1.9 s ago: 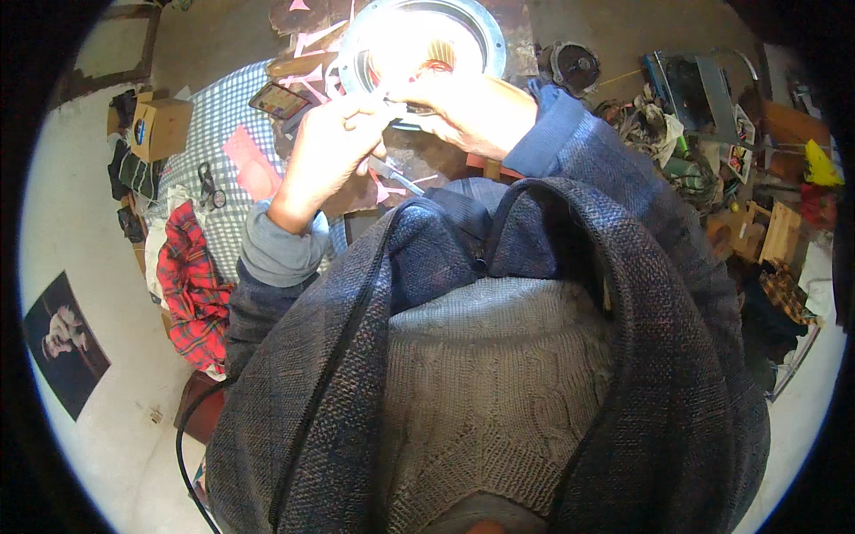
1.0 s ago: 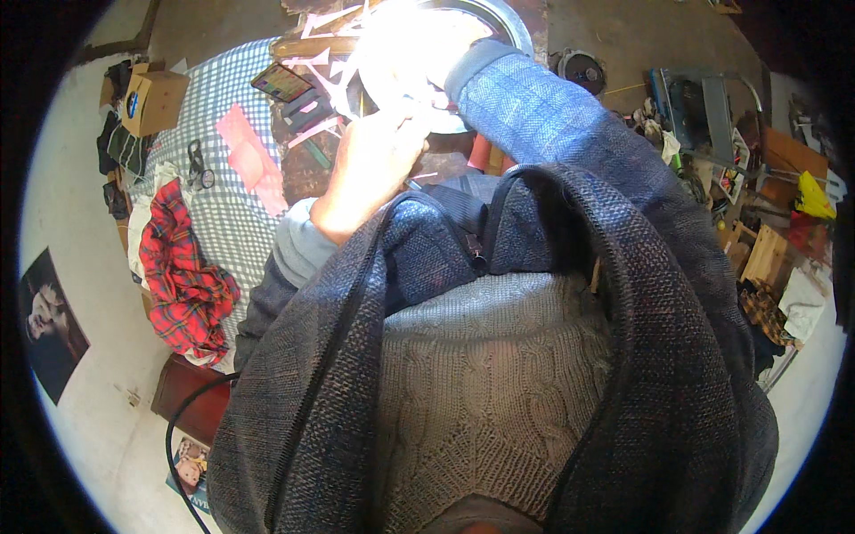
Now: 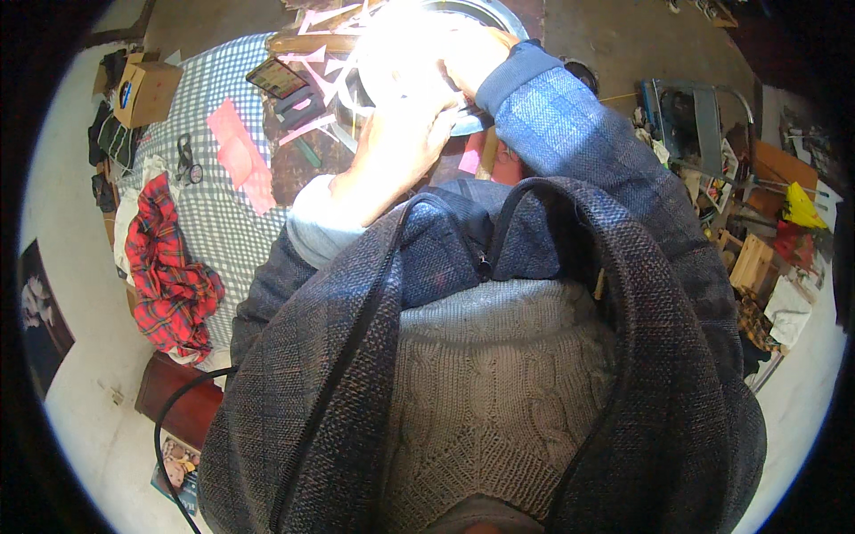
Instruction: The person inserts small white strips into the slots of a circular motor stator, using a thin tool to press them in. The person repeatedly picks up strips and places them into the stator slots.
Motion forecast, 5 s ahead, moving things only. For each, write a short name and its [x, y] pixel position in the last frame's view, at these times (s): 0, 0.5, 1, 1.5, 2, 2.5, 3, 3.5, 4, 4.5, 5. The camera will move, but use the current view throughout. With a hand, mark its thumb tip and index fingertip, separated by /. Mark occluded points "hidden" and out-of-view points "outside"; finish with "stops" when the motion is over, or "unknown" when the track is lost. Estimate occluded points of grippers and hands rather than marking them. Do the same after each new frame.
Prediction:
white cloth binding strip: hidden hidden hidden [359, 81] [364, 75] [384, 110] [438, 92] [438, 94] [445, 101] [449, 98] [441, 98]
thin yellow bamboo tool: hidden hidden hidden hidden hidden hidden hidden hidden [443, 11] [468, 61] [467, 50]
left hand: [452, 117]/[453, 103] [448, 115]/[446, 101] [458, 119]/[460, 103] [343, 62]/[329, 46] [353, 66]/[355, 61] [371, 100]/[373, 84] [476, 151]/[489, 125] [480, 152]/[491, 129] [480, 148]/[488, 118] [488, 152]/[503, 122] [473, 142]/[479, 110]
right hand: [397, 65]/[387, 50] [400, 65]/[391, 50] [415, 69]/[407, 54] [415, 64]/[407, 50] [404, 66]/[397, 53] [424, 52]/[419, 39] [388, 24]/[399, 17] [389, 37]/[391, 34] [430, 21]/[417, 15] [468, 63]/[475, 58] [459, 77]/[448, 81]

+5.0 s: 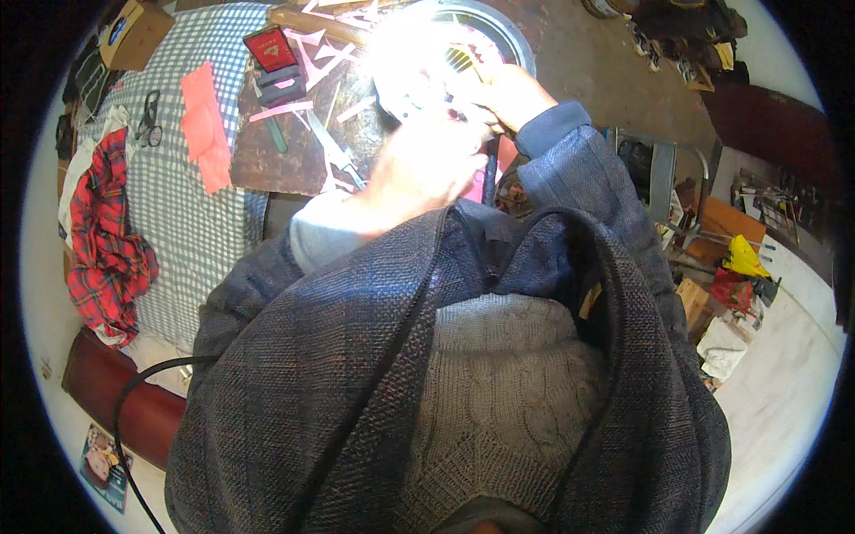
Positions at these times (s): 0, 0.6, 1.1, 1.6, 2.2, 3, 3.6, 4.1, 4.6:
white cloth binding strip: [452, 104] [417, 79] [405, 61] [312, 8] outside [481, 86] [569, 190] [551, 219] [527, 176]
thin yellow bamboo tool: [474, 67] [472, 75] [471, 27] hidden hidden hidden [513, 117] [566, 118] [555, 158]
left hand: [470, 153]/[485, 124] [406, 44]/[411, 21] [383, 54]/[387, 46] [181, 1]/[174, 26] [401, 18]/[400, 6] [492, 165]/[509, 137] [585, 279]/[597, 245] [503, 154]/[517, 159] [490, 136]/[501, 117]
right hand: [460, 90]/[447, 91] [447, 76]/[441, 59] [460, 80]/[440, 61] [417, 59]/[398, 31] [426, 68]/[414, 48] [442, 81]/[435, 72] [498, 123]/[499, 117] [559, 146]/[543, 162] [544, 180]/[535, 160]

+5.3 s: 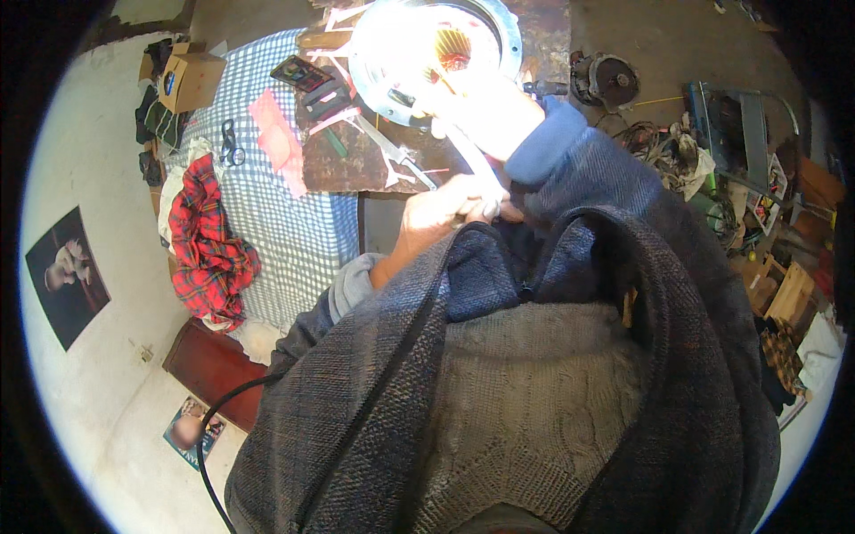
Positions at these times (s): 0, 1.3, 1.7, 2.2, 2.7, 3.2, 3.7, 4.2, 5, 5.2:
white cloth binding strip: [470, 158] [320, 73] [453, 118] [531, 118] [527, 130] [566, 141] [510, 148] [401, 128] [353, 143] [378, 90]
thin yellow bamboo tool: [445, 83] hidden hidden [593, 41] [627, 199] [604, 70] [571, 158] [502, 101] [338, 118] [367, 101]
left hand: [481, 196]/[483, 182] [295, 53]/[306, 84] [495, 170]/[515, 141] [474, 153]/[454, 117] [407, 43]/[387, 13] [623, 235]/[631, 211] [427, 126]/[421, 74] [306, 116]/[300, 79] [332, 105]/[336, 82] [383, 122]/[393, 100]
right hand: [408, 124]/[406, 123] [354, 10]/outside [447, 64]/[434, 74] [582, 163]/[553, 147] [594, 215]/[599, 186] [592, 148]/[566, 158] [586, 225]/[580, 194] [513, 161]/[517, 144] [378, 129]/[375, 116] [385, 125]/[388, 108]

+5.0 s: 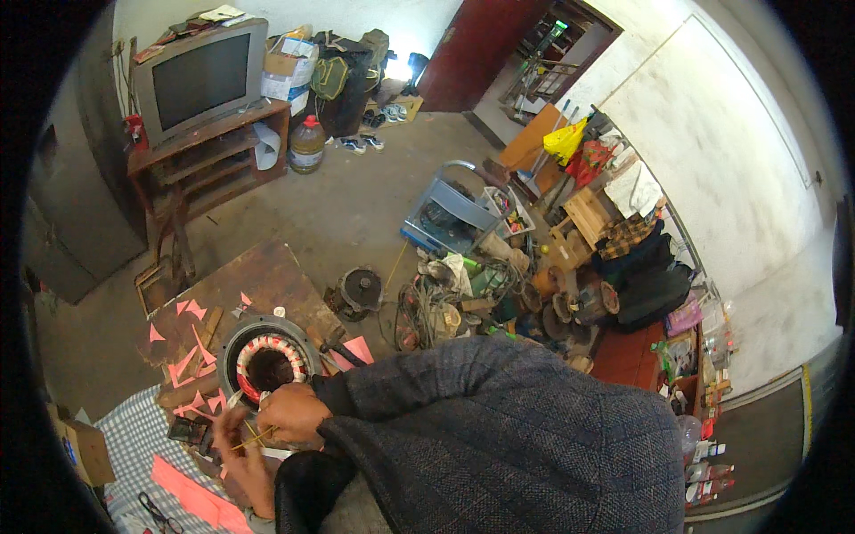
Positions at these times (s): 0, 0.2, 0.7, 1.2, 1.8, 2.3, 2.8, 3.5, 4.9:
white cloth binding strip: [271, 451] [260, 410] [266, 406] [264, 405] [264, 409] [269, 410] [271, 411] [277, 410] hidden
thin yellow bamboo tool: [251, 441] [260, 421] [269, 419] [257, 417] [274, 421] [298, 416] [291, 407] hidden hidden
left hand: [241, 435]/[231, 420] [278, 427]/[272, 412] [275, 423]/[277, 418] [261, 419]/[265, 415] [261, 429]/[270, 430] [292, 424]/[289, 419] [279, 418]/[276, 413] [298, 415]/[299, 416] [294, 392]/[282, 385]
right hand: [278, 433]/[269, 427] [281, 428]/[274, 417] [284, 417]/[274, 411] [278, 415]/[275, 402] [300, 410]/[302, 400] [315, 412]/[287, 410] [297, 406]/[284, 406] [243, 395]/[237, 391] [249, 373]/[246, 369]

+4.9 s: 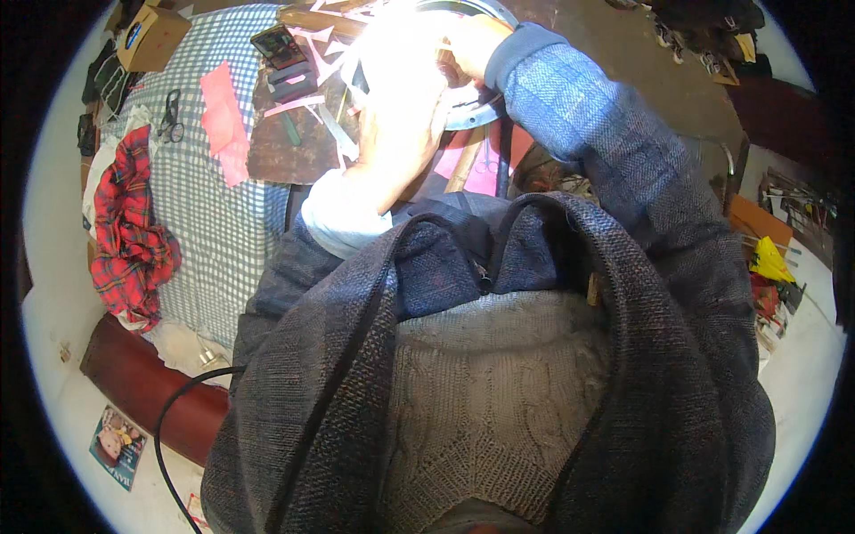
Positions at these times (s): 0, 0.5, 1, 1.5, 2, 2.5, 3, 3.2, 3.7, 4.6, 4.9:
white cloth binding strip: hidden hidden [359, 72] [362, 118] [409, 81] [415, 81] [415, 82] [416, 82] [409, 81] [419, 76] [424, 68]
left hand: [446, 100]/[443, 81] [447, 109]/[447, 90] [352, 40]/[354, 30] [358, 67]/[361, 70] [451, 117]/[454, 96] [458, 121]/[462, 95] [462, 120]/[465, 90] [461, 122]/[463, 95] [458, 122]/[465, 91] [464, 111]/[465, 90] [471, 101]/[470, 84]
right hand: [420, 39]/[419, 34] [413, 35]/[413, 28] [389, 43]/[387, 32] [444, 11]/[445, 6] [378, 30]/[383, 29] [373, 40]/[375, 37] [372, 42]/[371, 40] [406, 14]/[409, 10] [382, 45]/[375, 39] [364, 48]/[370, 43] [399, 36]/[407, 26]

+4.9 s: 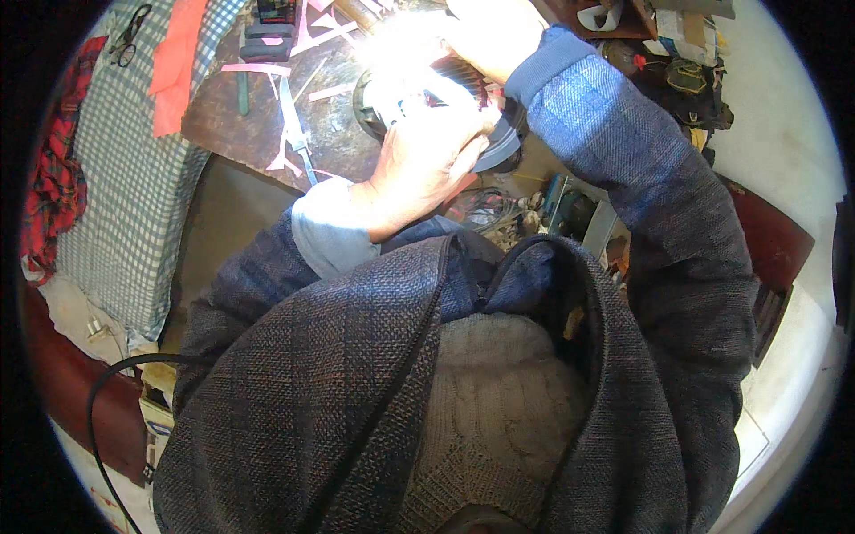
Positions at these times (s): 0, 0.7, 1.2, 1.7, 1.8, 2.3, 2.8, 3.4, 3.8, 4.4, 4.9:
white cloth binding strip: [448, 91] [416, 90] [437, 82] [474, 85] [470, 84] [471, 88] [467, 88] [463, 86] [469, 92] [455, 95] hidden
thin yellow bamboo tool: hidden hidden hidden [494, 30] hidden hidden hidden hidden [495, 89] hidden hidden
left hand: [479, 144]/[486, 127] [441, 143]/[449, 128] [462, 133]/[469, 117] [496, 139]/[503, 124] [498, 140]/[504, 124] [491, 142]/[503, 129] [490, 142]/[501, 130] [498, 138]/[503, 125] [492, 146]/[497, 130] [480, 146]/[482, 130] [475, 146]/[477, 133]
right hand: [434, 44]/[442, 37] [407, 52]/[405, 47] [435, 23]/[423, 2] [487, 29]/[488, 23] [459, 22]/[459, 17] [425, 32]/[418, 24] [477, 35]/[479, 34] [462, 23]/[472, 19] [503, 88]/[509, 81] [448, 100]/[463, 63] [434, 79]/[444, 54]

